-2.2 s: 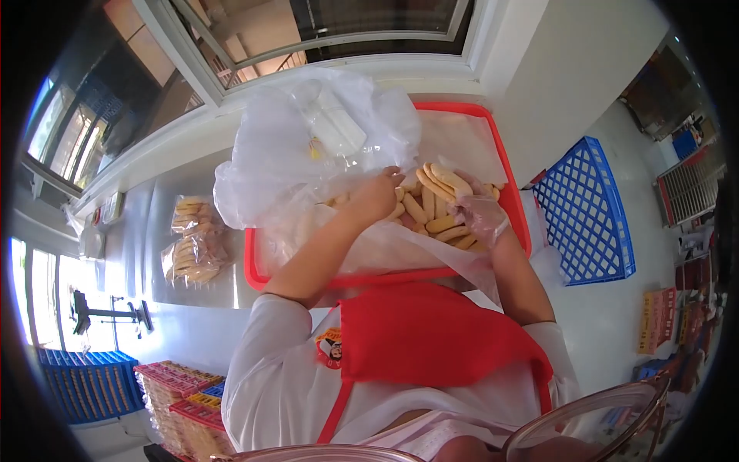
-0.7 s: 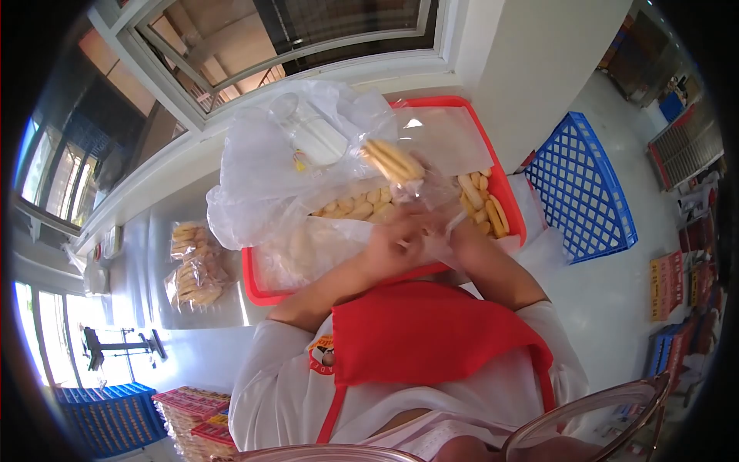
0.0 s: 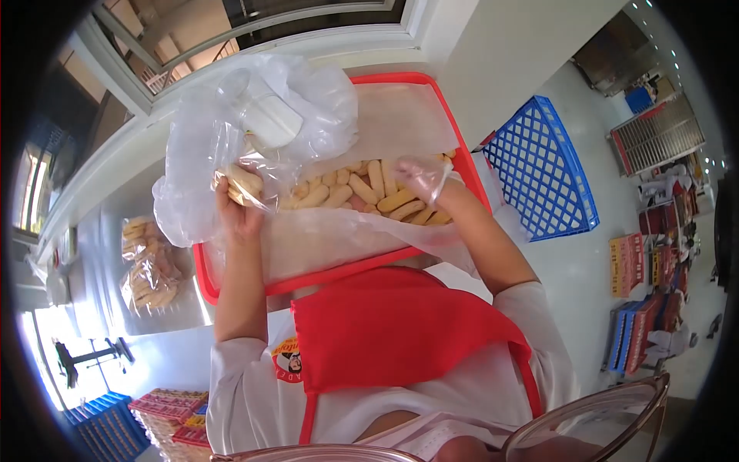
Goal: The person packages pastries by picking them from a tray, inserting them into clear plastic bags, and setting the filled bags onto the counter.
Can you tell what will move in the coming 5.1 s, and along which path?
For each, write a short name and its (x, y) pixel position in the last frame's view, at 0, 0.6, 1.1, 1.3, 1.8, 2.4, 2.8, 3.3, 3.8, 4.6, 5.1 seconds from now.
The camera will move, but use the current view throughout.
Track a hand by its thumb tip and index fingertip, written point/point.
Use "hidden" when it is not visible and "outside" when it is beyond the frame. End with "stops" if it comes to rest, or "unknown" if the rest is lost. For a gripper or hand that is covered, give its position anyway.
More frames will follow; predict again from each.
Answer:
clear plastic bag: (246, 176) (251, 177) (255, 176) (258, 177) (258, 175) (254, 175) (248, 174) (264, 161) (272, 161) (288, 163) (315, 177)
bunch of finger pastries: (241, 186) (246, 183) (249, 183) (250, 184) (249, 183) (247, 183) (245, 185) (266, 178) (274, 180) (295, 184) (307, 188)
bunch of finger pastries: hidden hidden (385, 174) (388, 187) (392, 187) (390, 196) (390, 196) (369, 184) (369, 196) (381, 181) (370, 166)
left hand: (220, 182)/(231, 163) (231, 178)/(244, 160) (233, 179)/(245, 160) (235, 177)/(247, 159) (235, 178)/(248, 160) (228, 179)/(242, 161) (221, 183)/(235, 162) (247, 174)/(255, 152) (259, 173)/(264, 148) (263, 183)/(276, 151) (303, 178)/(308, 153)
right hand: (393, 178)/(397, 176) (369, 169)/(374, 163) (392, 182)/(378, 166) (400, 190)/(382, 172) (405, 190)/(394, 184) (399, 200)/(397, 184) (396, 210)/(397, 185) (376, 194)/(376, 176) (383, 213)/(376, 187) (399, 204)/(409, 175) (387, 203)/(396, 157)

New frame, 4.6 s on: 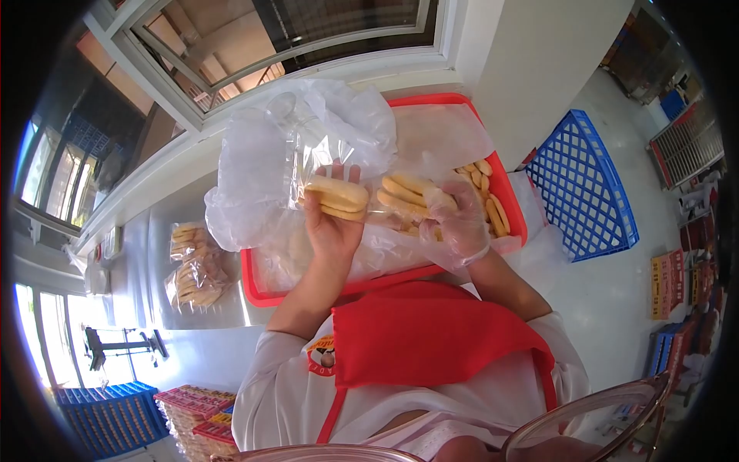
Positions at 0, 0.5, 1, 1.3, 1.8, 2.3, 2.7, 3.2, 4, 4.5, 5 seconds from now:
clear plastic bag: (330, 179) (353, 191) (366, 183) (366, 176) (384, 190) (388, 186) (389, 201) (393, 206) (389, 235) (283, 291) (222, 294)
bunch of finger pastries: (336, 198) (346, 202) (352, 197) (350, 194) (369, 209) (383, 207) (396, 219) (398, 223) (392, 253) (282, 305) (222, 302)
bunch of finger pastries: (413, 196) (401, 182) (394, 170) (387, 164) (397, 176) (392, 168) (383, 186) (386, 191) (385, 220) (268, 279) (214, 289)
left hand: (307, 195)/(319, 168) (344, 192)/(348, 170) (350, 190)/(355, 165) (341, 189)/(347, 159) (321, 175)/(340, 162) (324, 175)/(348, 164) (376, 202)/(363, 173) (371, 201)/(360, 173) (356, 221)/(368, 205) (257, 289)/(271, 255) (206, 309)/(197, 309)
right hand: (430, 217)/(440, 191) (418, 216)/(426, 174) (423, 190)/(430, 170) (414, 178)/(418, 159) (432, 174)/(428, 154) (432, 155)/(428, 142) (424, 184)/(418, 165) (418, 206)/(407, 175) (412, 226)/(401, 206) (402, 236)/(393, 224) (422, 209)/(419, 212)

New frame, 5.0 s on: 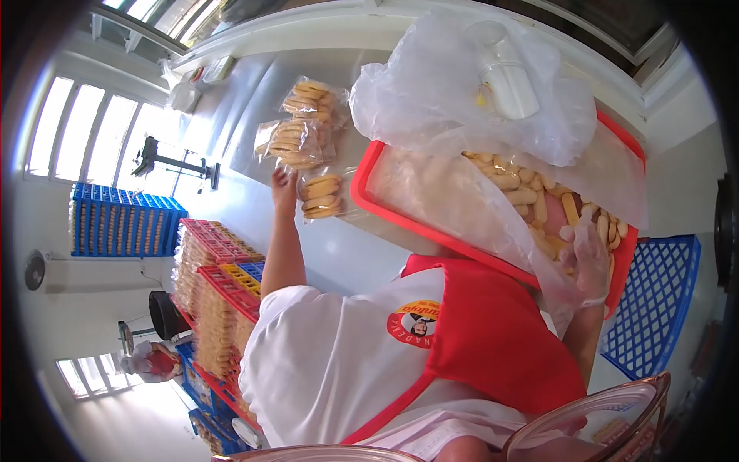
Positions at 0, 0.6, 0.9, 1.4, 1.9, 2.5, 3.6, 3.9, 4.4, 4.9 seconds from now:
clear plastic bag: hidden hidden hidden (518, 89) (479, 122) (421, 173) (438, 176) (407, 159) (346, 125) hidden
bunch of finger pastries: hidden hidden hidden hidden (580, 232) (562, 230) (569, 213) (570, 217) (574, 215) (576, 216)
left hand: (293, 175)/(283, 169) (334, 158)/(329, 142) (376, 140)/(378, 133) (528, 139)/(538, 127) (416, 136)/(418, 126) (394, 142)/(392, 130) (421, 170)/(421, 174) (371, 152)/(374, 155) (378, 140)/(378, 135) (531, 180)/(524, 171)
right hand: (580, 234)/(573, 232) (604, 241)/(607, 229) (584, 252)/(588, 249) (582, 271)/(585, 265) (585, 244)/(586, 231) (562, 240)/(571, 226) (567, 224)/(575, 205) (565, 223)/(572, 203) (567, 223)/(575, 205) (568, 228)/(575, 212)

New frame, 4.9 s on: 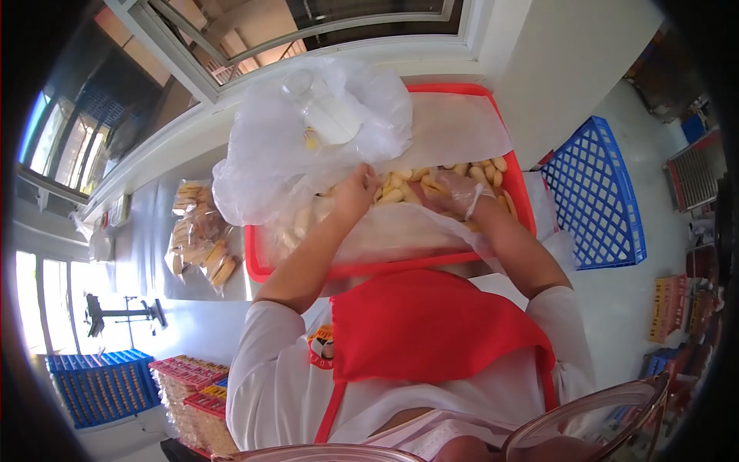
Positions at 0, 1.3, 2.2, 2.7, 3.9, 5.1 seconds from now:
clear plastic bag: hidden (372, 180) (414, 179) (402, 159) (355, 182) (349, 175)
bunch of finger pastries: (434, 185) (435, 179) (406, 184) (395, 175) (352, 178) (338, 170)
left hand: (377, 182)/(368, 179) (372, 183)/(370, 181) (428, 209)/(435, 202) (444, 219)/(451, 216) (337, 165)/(349, 146) (321, 162)/(338, 145)
right hand: (430, 199)/(434, 182) (439, 198)/(438, 177) (440, 222)/(431, 214) (417, 215)/(410, 186) (422, 232)/(409, 208) (475, 182)/(473, 169)

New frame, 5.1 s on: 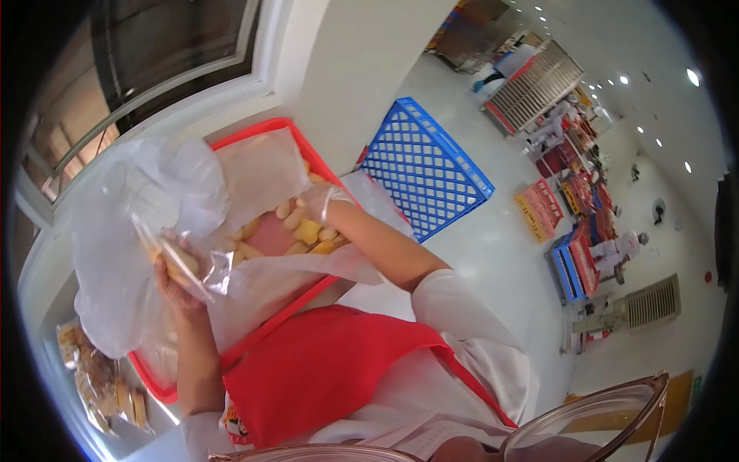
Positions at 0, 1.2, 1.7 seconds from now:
right hand: (301, 211)/(295, 200) (287, 228)/(292, 209) (294, 239)/(283, 229)

